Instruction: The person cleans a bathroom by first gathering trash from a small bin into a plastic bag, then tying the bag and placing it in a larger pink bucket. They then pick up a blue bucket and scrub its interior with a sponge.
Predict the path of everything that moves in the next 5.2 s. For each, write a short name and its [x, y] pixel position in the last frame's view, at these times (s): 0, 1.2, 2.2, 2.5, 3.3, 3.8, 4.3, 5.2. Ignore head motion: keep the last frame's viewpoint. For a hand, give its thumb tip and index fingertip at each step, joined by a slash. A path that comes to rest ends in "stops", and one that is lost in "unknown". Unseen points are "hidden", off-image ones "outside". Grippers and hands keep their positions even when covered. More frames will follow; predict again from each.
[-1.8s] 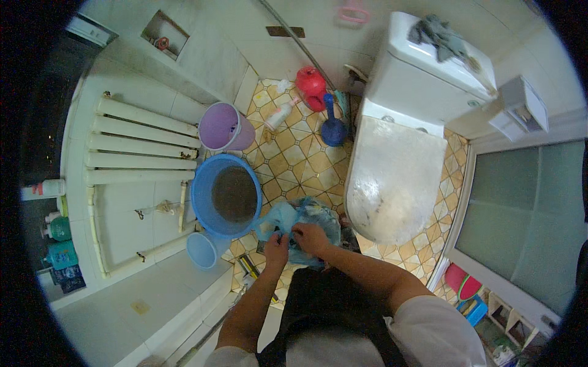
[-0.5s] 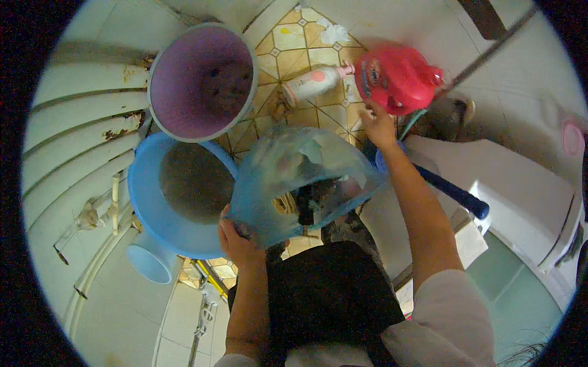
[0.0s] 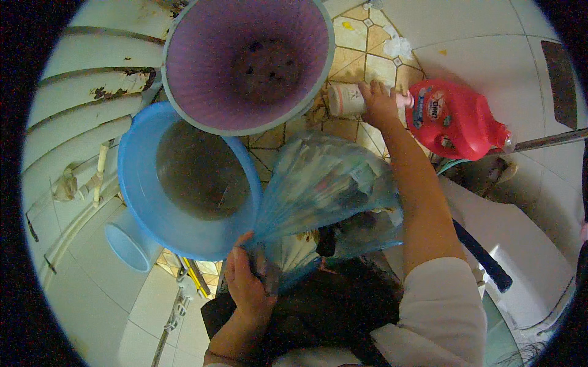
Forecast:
blue plastic trash bag: [326, 202] [324, 202] [323, 198] [318, 199] [310, 202] [306, 195] [315, 167] [339, 161]
white bottle with pink pump: [363, 100] hidden hidden hidden [319, 228] [288, 228] [312, 194] hidden
crumpled brown paper: [317, 112] [317, 112] [317, 112] [315, 106] [293, 234] [263, 226] [267, 198] hidden
blue toilet plunger: [464, 240] [464, 240] [464, 240] [464, 240] [464, 240] [464, 240] [464, 240] [466, 130]
left hand: [233, 248]/[250, 235] [254, 243]/[261, 234] [236, 251]/[248, 245] [235, 251]/[248, 246] [249, 229]/[263, 222] [231, 219]/[245, 209] [211, 189]/[231, 179] [207, 210]/[212, 208]
right hand: [364, 113]/[362, 81] [397, 122]/[402, 113] [344, 115]/[348, 102] [319, 114]/[321, 99] [368, 215]/[374, 185] [403, 183]/[395, 157] [408, 168]/[421, 145] [387, 56]/[388, 49]

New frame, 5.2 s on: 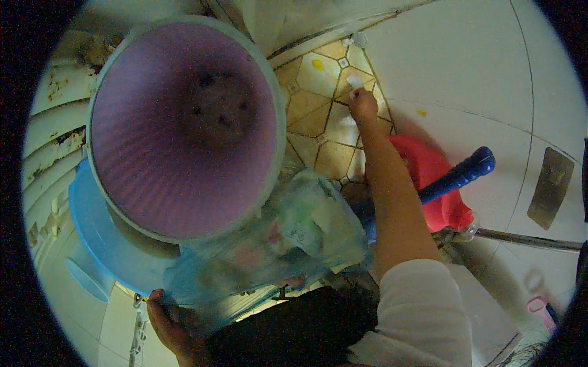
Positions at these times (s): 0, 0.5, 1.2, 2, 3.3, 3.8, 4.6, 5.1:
blue plastic trash bag: [280, 243] [283, 247] [276, 244] [274, 259] [256, 343] outside outside outside
crumpled white tissue: [356, 84] [361, 37] [324, 65] [261, 306] outside hidden hidden hidden
blue toilet plunger: [427, 193] [424, 134] [313, 256] stops
left hand: [156, 297]/[160, 292] [156, 295]/[163, 284] [153, 294]/[168, 289] [185, 312]/[198, 303] outside/[189, 366] outside outside outside/[166, 366]
right hand: [354, 99]/[357, 90] [344, 50]/[357, 35] [315, 78]/[322, 68] [274, 323]/[265, 298] [381, 333]/[386, 331] outside outside outside

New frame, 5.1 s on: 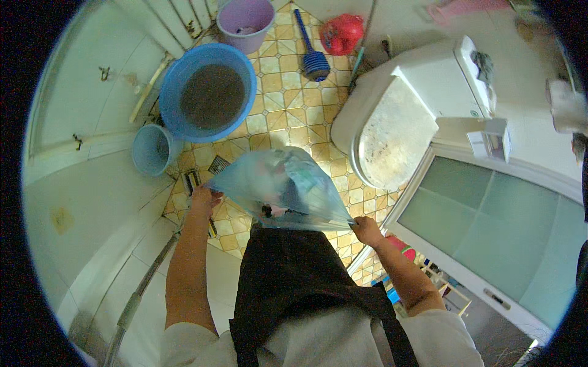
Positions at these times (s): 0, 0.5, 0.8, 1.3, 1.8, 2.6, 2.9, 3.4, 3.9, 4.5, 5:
blue plastic trash bag: [280, 188] [301, 222] [328, 243] [365, 249] [376, 251] [419, 270] [421, 280] [421, 309] [429, 309] [421, 317] [411, 327]
white bottle with pink pump: hidden [287, 229] [316, 250] hidden hidden hidden [420, 279] [420, 310] [426, 312] hidden hidden
left hand: [209, 184]/[212, 184] [241, 205]/[230, 200] [254, 235]/[249, 224] [328, 212]/[326, 201] [344, 245]/[348, 238] [437, 253]/[431, 257] [444, 251]/[440, 254] [426, 298]/[422, 299] [430, 308]/[430, 308] [420, 320]/[421, 321] [409, 335]/[409, 334]
right hand: [349, 224]/[355, 227] [359, 261]/[360, 265] [375, 272]/[372, 275] [383, 282]/[377, 284] [381, 293]/[377, 289] [396, 303]/[399, 297] [395, 308]/[402, 305] [415, 323]/[420, 315] [423, 317]/[423, 314] [416, 321]/[418, 318] [400, 331]/[401, 330]

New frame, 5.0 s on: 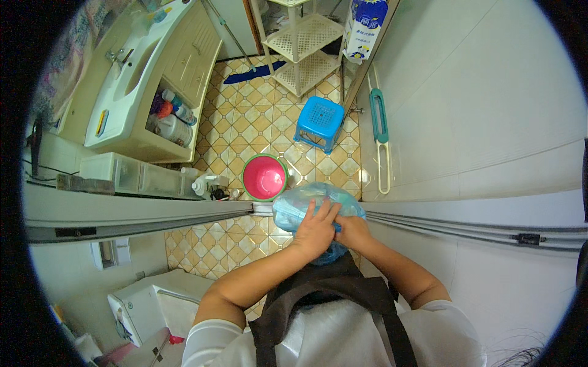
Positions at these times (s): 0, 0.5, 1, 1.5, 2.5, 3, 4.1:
blue plastic trash bag: [317, 216] [309, 172] [265, 99] [266, 45] outside outside outside
left hand: [331, 229]/[331, 220] [322, 174]/[325, 167] [276, 81]/[280, 80] [265, 21]/[268, 19] outside outside outside
right hand: [334, 233]/[334, 223] [325, 178]/[328, 168] [282, 90]/[286, 81] [264, 38]/[262, 32] outside outside outside

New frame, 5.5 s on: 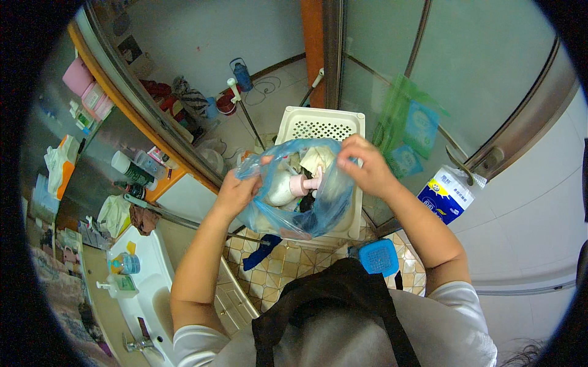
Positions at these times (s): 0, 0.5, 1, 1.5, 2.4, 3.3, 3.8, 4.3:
blue plastic trash bag: [296, 188] [284, 176] [289, 178] [285, 173] [293, 187] [299, 192] [297, 200] [295, 200]
left hand: [259, 166]/[268, 160] [228, 152]/[240, 145] [287, 184]/[286, 154] [279, 188]/[278, 160] [232, 131]/[242, 135] [289, 152]/[295, 154] [288, 156]/[291, 137] [299, 169]/[307, 156]
right hand: [337, 171]/[342, 166] [335, 148]/[335, 148] [297, 157]/[301, 153] [299, 161]/[299, 156] [318, 141]/[312, 136] [324, 150]/[319, 140] [305, 151]/[302, 144] [298, 152]/[295, 146]

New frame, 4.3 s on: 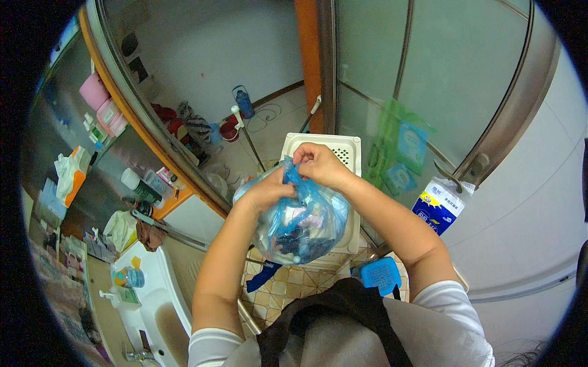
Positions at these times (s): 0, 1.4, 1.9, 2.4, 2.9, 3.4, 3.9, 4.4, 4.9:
left hand: [298, 186]/[305, 174] [291, 188]/[301, 176] [289, 186]/[290, 179] [282, 193]/[282, 190] [280, 202]/[277, 204] [284, 198]/[288, 203] [296, 189]/[297, 187] [292, 187]/[285, 186] [290, 193]/[290, 186]
right hand: [297, 171]/[294, 165] [305, 173]/[301, 163] [295, 164]/[298, 181] [297, 165]/[301, 165] [310, 168]/[310, 169] [312, 171]/[313, 170] [295, 184]/[294, 177] [303, 178]/[303, 175] [307, 191]/[308, 187]

